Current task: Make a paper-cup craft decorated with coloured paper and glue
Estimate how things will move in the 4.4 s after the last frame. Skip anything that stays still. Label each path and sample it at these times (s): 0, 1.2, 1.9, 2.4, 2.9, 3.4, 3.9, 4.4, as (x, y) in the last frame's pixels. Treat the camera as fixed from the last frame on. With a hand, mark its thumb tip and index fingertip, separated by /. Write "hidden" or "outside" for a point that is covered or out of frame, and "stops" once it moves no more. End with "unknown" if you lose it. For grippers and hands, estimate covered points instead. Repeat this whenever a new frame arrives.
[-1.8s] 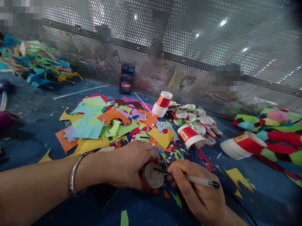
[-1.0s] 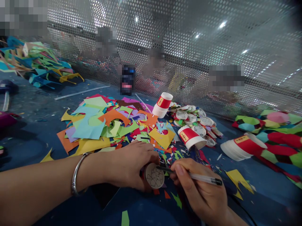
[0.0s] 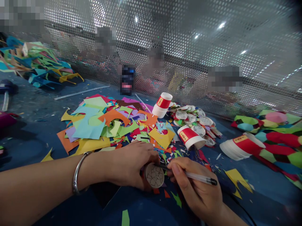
clear pen with black ends: (187, 174) (187, 182) (184, 179) (179, 174) (181, 169) (182, 178) (187, 191) (186, 188)
right hand: (176, 169)/(169, 170) (176, 175)/(167, 175) (172, 174)/(165, 175) (172, 168)/(164, 177) (175, 160)/(170, 171) (172, 173)/(165, 175) (174, 181)/(171, 189) (173, 180)/(165, 184)

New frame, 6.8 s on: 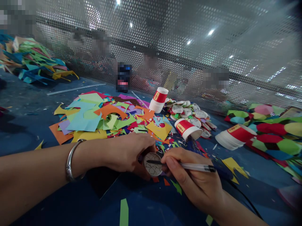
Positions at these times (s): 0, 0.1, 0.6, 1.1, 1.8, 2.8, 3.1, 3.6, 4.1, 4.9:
round paper-cup base with drawn pattern: (153, 164) (153, 164) (154, 158) (161, 144) (165, 141) (163, 133) (160, 144) (154, 185) stops
clear pen with black ends: (181, 165) (183, 165) (212, 157) (194, 143) (192, 142) (190, 141) (196, 143) (206, 151) (189, 172) (185, 174)
left hand: (150, 181)/(154, 160) (151, 181)/(155, 159) (154, 174)/(154, 149) (157, 151)/(160, 134) (163, 155)/(164, 124) (160, 138)/(158, 127) (158, 143)/(157, 127) (147, 187)/(151, 155) (147, 202)/(159, 170) (149, 206)/(163, 178)
right hand: (168, 160)/(163, 166) (170, 160)/(165, 166) (201, 146)/(188, 146) (182, 138)/(179, 135) (181, 140)/(179, 137) (179, 140)/(178, 135) (183, 139)/(182, 137) (199, 143)/(184, 150) (181, 162)/(175, 179) (176, 164)/(169, 180)

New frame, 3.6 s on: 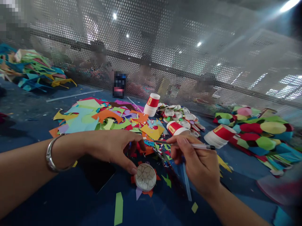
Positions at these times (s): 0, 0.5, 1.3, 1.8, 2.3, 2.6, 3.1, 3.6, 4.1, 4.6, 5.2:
round paper-cup base with drawn pattern: (145, 177) (146, 176) (146, 177) (146, 177) (145, 177) (145, 177) (145, 177) (145, 177) (146, 177) (146, 177) (147, 162)
clear pen with black ends: (185, 144) (172, 162) (169, 164) (169, 166) (172, 165) (172, 162) (173, 161) (170, 162) (170, 163) (174, 165) (192, 155)
left hand: (138, 177)/(143, 153) (139, 191)/(150, 166) (140, 194)/(154, 172) (140, 194)/(153, 171) (139, 191)/(153, 171) (139, 194)/(154, 170) (138, 190)/(152, 171) (139, 192)/(151, 173) (139, 193)/(152, 172) (141, 189)/(150, 169) (145, 176)/(148, 154)
right hand: (180, 138)/(169, 146) (166, 154)/(162, 170) (162, 157)/(157, 171) (162, 157)/(158, 174) (165, 154)/(164, 174) (166, 150)/(165, 169) (166, 151)/(162, 168) (163, 154)/(158, 167) (161, 155)/(156, 168) (164, 156)/(161, 170) (189, 147)/(176, 148)

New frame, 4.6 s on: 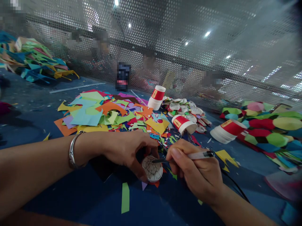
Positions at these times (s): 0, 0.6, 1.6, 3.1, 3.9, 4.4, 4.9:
round paper-cup base with drawn pattern: (152, 168) (152, 154) (157, 129) (155, 128) (203, 108) stops
clear pen with black ends: (183, 158) (204, 147) (178, 133) (178, 137) (217, 117) (198, 132) (198, 182)
left hand: (147, 180)/(156, 161) (151, 167)/(154, 146) (159, 137)/(159, 119) (159, 127)/(152, 116) (148, 118)/(145, 108) (125, 105)/(130, 102) (128, 109)/(129, 108)
right hand: (173, 148)/(168, 163) (202, 139)/(186, 140) (168, 131)/(169, 131) (168, 131)/(167, 136) (208, 111)/(207, 115) (191, 127)/(186, 127) (199, 180)/(184, 178)

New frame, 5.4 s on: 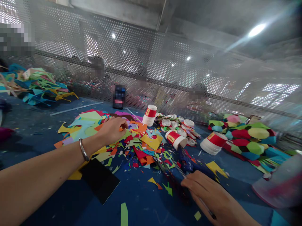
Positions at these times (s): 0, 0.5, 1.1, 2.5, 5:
clear pen with black ends: (193, 190) (187, 180) (165, 166) (162, 171) (162, 171)
red and white paper cup: (176, 139) (176, 139) (176, 139) (182, 141) (151, 125)
dark blue glue gun: (197, 167) (197, 167) (197, 167) (201, 165) (202, 163)
left hand: (125, 131)/(127, 129) (127, 132)/(129, 133) (131, 133)/(132, 134) (169, 137)/(183, 129) (221, 133)/(223, 135)
right hand: (199, 191)/(181, 185) (183, 176)/(169, 173) (169, 175)/(155, 163) (199, 160)/(197, 162) (205, 175)/(191, 159)

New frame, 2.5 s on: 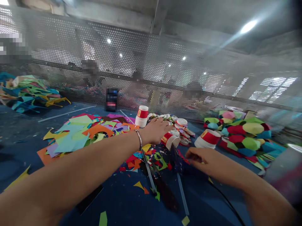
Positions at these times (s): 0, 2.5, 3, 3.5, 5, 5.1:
red and white paper cup: (170, 141) (141, 125) (141, 125) hidden (140, 128) (138, 128)
red and white paper cup: (210, 138) (210, 137) (212, 122) (167, 128) (177, 141) (177, 141)
dark blue glue gun: (186, 165) (188, 162) (188, 163) (184, 164) (183, 165) (176, 169)
left hand: (160, 137)/(173, 128) (212, 130)/(214, 131) (204, 117)/(207, 116) (164, 118)/(162, 119) (140, 139)/(148, 124) (138, 138)/(147, 123)
right hand: (190, 159)/(188, 161) (196, 175)/(183, 159) (195, 174)/(184, 158) (194, 173)/(183, 160) (199, 164)/(191, 155) (190, 163)/(189, 165)

